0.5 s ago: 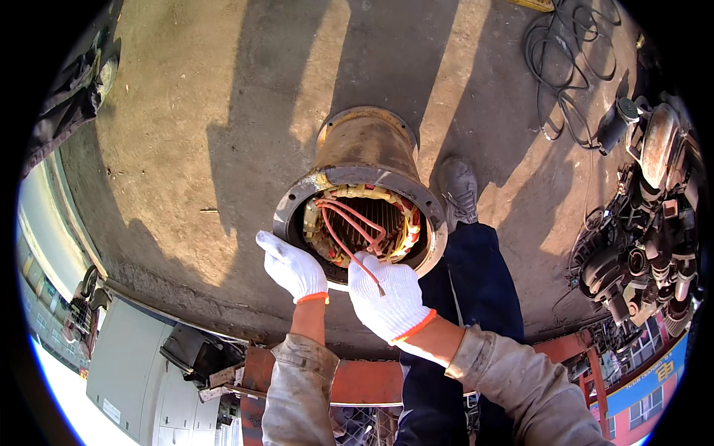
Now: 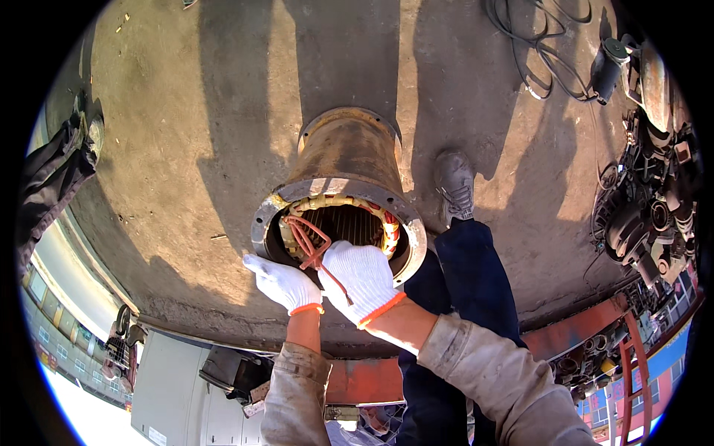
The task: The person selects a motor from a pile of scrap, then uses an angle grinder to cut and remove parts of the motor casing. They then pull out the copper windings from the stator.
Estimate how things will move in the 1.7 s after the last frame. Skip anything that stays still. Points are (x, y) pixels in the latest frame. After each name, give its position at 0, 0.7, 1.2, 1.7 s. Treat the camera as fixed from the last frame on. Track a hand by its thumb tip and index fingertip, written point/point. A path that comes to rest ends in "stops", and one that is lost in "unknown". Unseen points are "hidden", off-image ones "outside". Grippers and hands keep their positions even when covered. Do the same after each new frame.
right hand: (334, 272)/(341, 267) (342, 290)/(352, 283) (349, 299)/(360, 291) (353, 298)/(358, 285)

